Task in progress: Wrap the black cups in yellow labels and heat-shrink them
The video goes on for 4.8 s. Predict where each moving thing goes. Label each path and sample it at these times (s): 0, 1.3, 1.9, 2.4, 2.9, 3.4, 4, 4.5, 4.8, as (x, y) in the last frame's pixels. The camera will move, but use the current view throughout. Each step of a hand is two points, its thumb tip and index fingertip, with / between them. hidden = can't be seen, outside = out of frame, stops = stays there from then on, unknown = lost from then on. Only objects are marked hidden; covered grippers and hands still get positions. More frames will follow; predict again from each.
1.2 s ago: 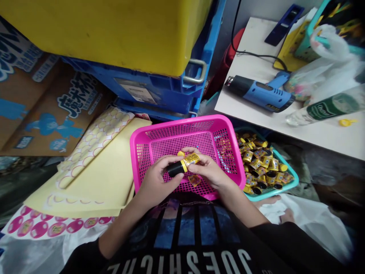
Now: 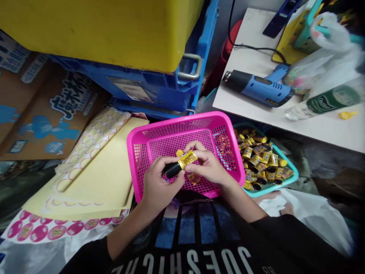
black cup with yellow lid: (173, 169) (169, 172) (165, 164) (160, 164) (166, 164) (158, 170) (159, 166) (164, 165) (164, 166)
yellow printed label sleeve: (188, 159) (184, 162) (179, 154) (179, 151) (182, 158) (182, 154) (177, 156) stops
left hand: (179, 170)/(179, 162) (177, 173)/(174, 166) (170, 164)/(169, 156) (165, 166)/(167, 157) (169, 168)/(172, 158) (163, 175)/(172, 161) (162, 166)/(163, 158) (163, 166)/(167, 155) (163, 165)/(170, 153)
right hand: (183, 169)/(183, 165) (184, 176)/(182, 171) (177, 170)/(178, 167) (181, 155)/(176, 156) (177, 167)/(175, 166) (177, 161)/(174, 158) (173, 162)/(172, 162) (173, 168)/(172, 165) (175, 167)/(173, 164)

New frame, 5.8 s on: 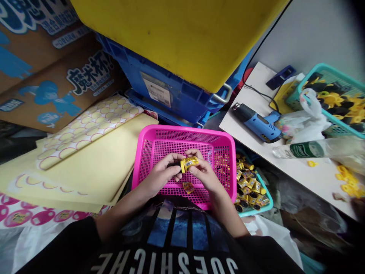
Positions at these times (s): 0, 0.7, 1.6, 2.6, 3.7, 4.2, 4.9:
black cup with yellow lid: (177, 167) (180, 167) (175, 163) (175, 162) (177, 162) (182, 166) (186, 170)
yellow printed label sleeve: (191, 162) (192, 160) (190, 161) (190, 157) (189, 161) (197, 165) (200, 172)
left hand: (180, 167)/(183, 160) (182, 171)/(187, 161) (183, 167)/(181, 158) (184, 164)/(181, 156) (181, 163)/(183, 158) (185, 165)/(188, 161) (189, 171)/(192, 166)
right hand: (188, 169)/(184, 168) (189, 164)/(186, 161) (188, 174)/(184, 169) (192, 161)/(187, 161) (189, 168)/(188, 168) (188, 176)/(206, 160) (188, 181)/(192, 165)

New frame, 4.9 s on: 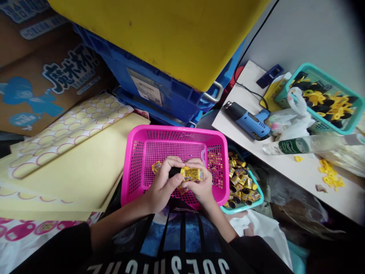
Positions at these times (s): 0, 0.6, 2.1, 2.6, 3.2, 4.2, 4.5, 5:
black cup with yellow lid: (177, 173) (181, 170) (185, 170) (186, 170) (187, 174) (195, 178) (195, 181) (191, 182)
yellow printed label sleeve: (192, 174) (193, 169) (186, 170) (186, 170) (186, 174) (195, 178) (195, 181) (191, 182)
left hand: (180, 174)/(183, 169) (183, 171)/(184, 164) (183, 172)/(180, 165) (182, 172)/(179, 165) (187, 179)/(190, 163) (188, 189)/(192, 169) (190, 191)/(190, 173) (184, 185)/(187, 173)
right hand: (180, 184)/(184, 167) (181, 182)/(185, 167) (180, 177)/(180, 162) (179, 176)/(180, 162) (178, 185)/(175, 170) (188, 193)/(187, 171) (186, 200)/(186, 176) (179, 202)/(183, 173)

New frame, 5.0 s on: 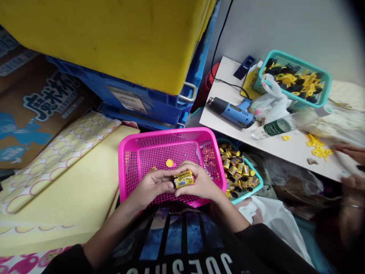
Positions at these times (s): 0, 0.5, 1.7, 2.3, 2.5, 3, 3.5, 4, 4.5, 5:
black cup with yellow lid: (183, 180) (183, 194) (192, 172) (211, 172) (213, 172) (214, 176) (205, 179) (208, 169) (230, 156) hidden
yellow printed label sleeve: (184, 180) (184, 194) (192, 172) (211, 172) (213, 172) (214, 176) (205, 179) (208, 169) (230, 156) hidden
left hand: (176, 185)/(178, 173) (176, 201)/(176, 190) (184, 178)/(187, 177) (204, 177)/(208, 176) (206, 178)/(211, 176) (206, 182)/(214, 179) (195, 187)/(200, 176) (179, 172)/(184, 170) (180, 174)/(182, 172) (169, 169)/(169, 168)
right hand: (176, 202)/(175, 174) (181, 212)/(175, 190) (193, 181)/(195, 174) (212, 178)/(211, 175) (214, 178)/(213, 174) (217, 182)/(215, 179) (201, 188)/(208, 169) (205, 174)/(209, 165) (231, 156)/(230, 153) (223, 153)/(219, 151)

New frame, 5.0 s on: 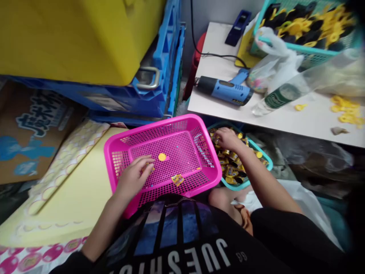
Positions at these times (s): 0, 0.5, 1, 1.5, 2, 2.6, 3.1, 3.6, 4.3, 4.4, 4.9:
yellow printed label sleeve: (177, 180) (176, 181) (172, 168) (155, 167) (159, 167) (166, 166) (155, 167) (150, 161) (141, 176) (142, 177) (149, 179)
left hand: (153, 165)/(155, 164) (147, 170)/(149, 163) (153, 168)/(153, 172) (147, 161)/(150, 166) (150, 168)/(147, 160) (141, 167)/(147, 164) (151, 168)/(151, 172) (153, 172)/(154, 171) (137, 191)/(144, 189) (136, 194)/(142, 192) (140, 199)/(149, 203)
right hand: (219, 138)/(214, 137) (177, 177)/(176, 176) (171, 167)/(171, 167) (146, 167)/(155, 171) (156, 161)/(162, 169) (169, 162)/(172, 161) (151, 165)/(161, 167) (147, 166)/(157, 170) (139, 181)/(147, 188) (140, 182)/(147, 189) (135, 203)/(144, 211)

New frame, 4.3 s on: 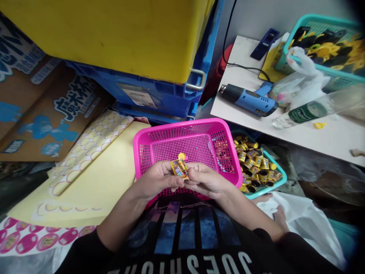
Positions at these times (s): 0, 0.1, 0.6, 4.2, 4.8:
yellow printed label sleeve: (179, 169) (179, 170) (190, 172) hidden hidden
yellow printed label sleeve: hidden hidden (172, 161) (172, 161) (177, 169)
left hand: (188, 181)/(185, 181) (187, 183)/(183, 183) (195, 188)/(194, 194) (163, 159)/(163, 153) (177, 167)/(171, 156)
right hand: (189, 172)/(187, 181) (188, 173)/(186, 182) (194, 190)/(191, 201) unknown

